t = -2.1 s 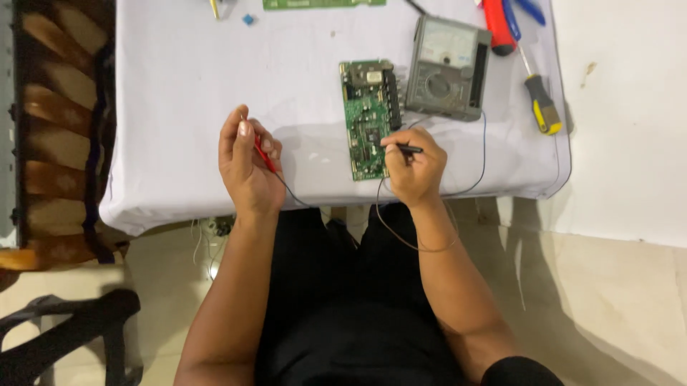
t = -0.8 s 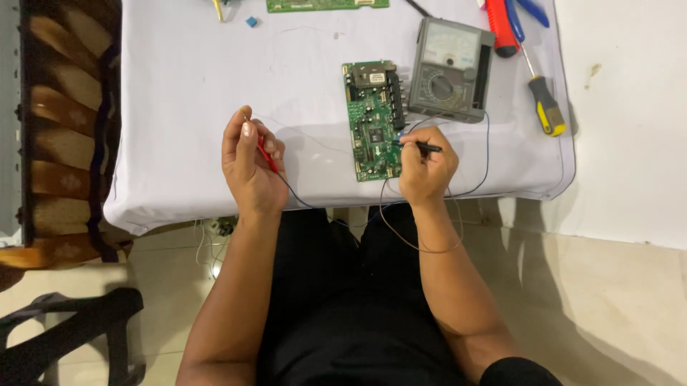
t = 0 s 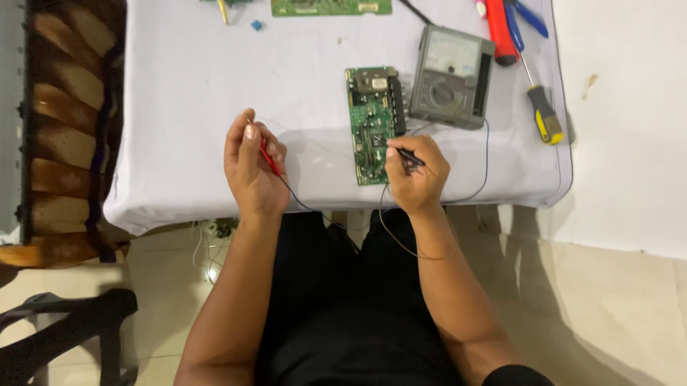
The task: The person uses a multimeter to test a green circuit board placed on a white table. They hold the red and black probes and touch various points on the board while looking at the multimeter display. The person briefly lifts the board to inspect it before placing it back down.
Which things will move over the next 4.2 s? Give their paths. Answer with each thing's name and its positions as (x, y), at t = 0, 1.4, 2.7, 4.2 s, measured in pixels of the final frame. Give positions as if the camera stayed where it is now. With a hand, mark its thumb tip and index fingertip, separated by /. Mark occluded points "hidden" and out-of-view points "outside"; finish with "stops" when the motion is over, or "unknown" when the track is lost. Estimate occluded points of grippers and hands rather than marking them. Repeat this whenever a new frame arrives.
black multimeter probe: (405, 153) (393, 167) (410, 147) (409, 148)
right hand: (393, 145)/(389, 143) (383, 159)/(378, 160) (401, 139)/(395, 138) (401, 140)/(395, 137)

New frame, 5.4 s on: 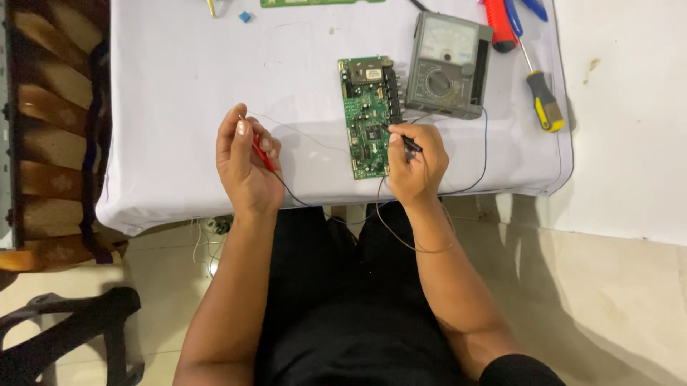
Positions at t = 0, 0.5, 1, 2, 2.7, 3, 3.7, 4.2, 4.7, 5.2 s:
black multimeter probe: (405, 139) (405, 138) (403, 135) (394, 138) (406, 131) (410, 131) (393, 147) stops
right hand: (398, 131)/(390, 128) (396, 132)/(390, 130) (395, 132)/(388, 124) (386, 131)/(378, 118) (398, 127)/(391, 116) (401, 128)/(395, 117) (383, 143)/(378, 141) (377, 144)/(373, 140) (379, 146)/(374, 144) (380, 146)/(376, 146)

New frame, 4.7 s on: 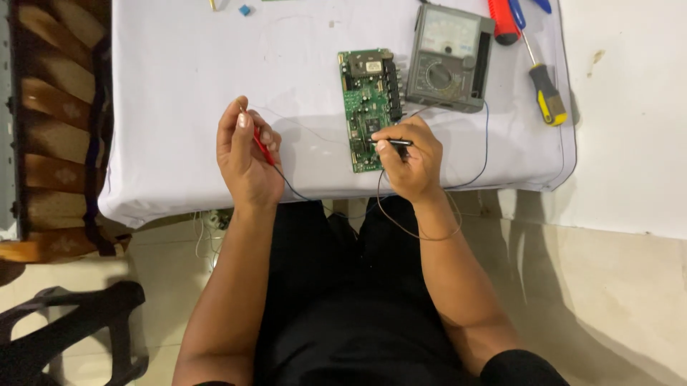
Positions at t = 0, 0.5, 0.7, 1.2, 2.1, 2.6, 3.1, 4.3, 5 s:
black multimeter probe: (391, 142) (391, 141) (392, 142) (415, 141) (404, 150) (401, 148) (397, 150) (411, 145) (411, 140)
right hand: (379, 139)/(374, 137) (380, 139)/(375, 139) (381, 139)/(375, 140) (403, 138)/(396, 140) (390, 146)/(384, 150) (388, 147)/(382, 149) (385, 147)/(380, 149) (399, 142)/(392, 147) (400, 137)/(392, 138)

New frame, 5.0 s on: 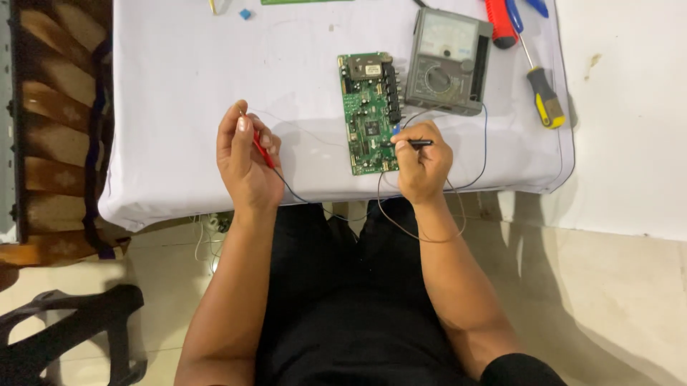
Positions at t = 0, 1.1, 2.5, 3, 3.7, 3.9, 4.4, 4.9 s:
red multimeter probe: (259, 147) (260, 146) (264, 147) (271, 145) (267, 144) (271, 146) stops
black multimeter probe: (411, 143) (417, 147) (426, 136) (426, 129) (428, 129) (428, 133) (425, 135) (419, 134)
left hand: (243, 120)/(239, 104) (245, 119)/(242, 103) (253, 118)/(252, 103) (261, 114)/(259, 96) (259, 113)/(258, 98) (263, 115)/(262, 98) stops
right hand: (400, 140)/(393, 141) (406, 145)/(400, 146) (418, 142)/(408, 137) (424, 129)/(419, 129) (423, 135)/(417, 126) (424, 142)/(416, 131) (416, 133)/(415, 132) (412, 129)/(407, 128)

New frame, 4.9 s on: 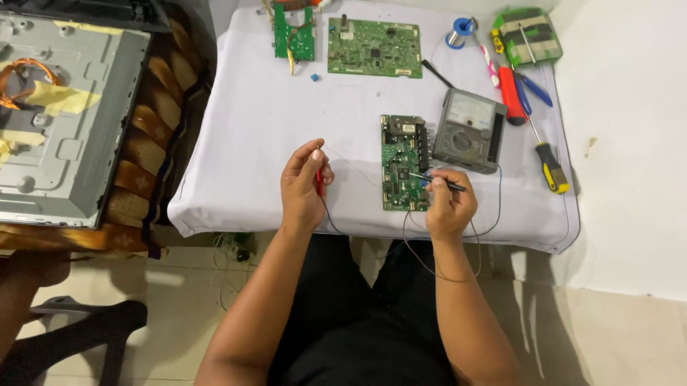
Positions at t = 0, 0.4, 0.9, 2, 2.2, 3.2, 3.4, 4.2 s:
black multimeter probe: (441, 182) (441, 180) (442, 183) (440, 180) (440, 178) (427, 179) stops
right hand: (436, 177)/(431, 176) (438, 176)/(432, 175) (440, 180)/(436, 178) (432, 175)/(429, 171) (432, 172)/(429, 166) (420, 173)/(417, 167) stops

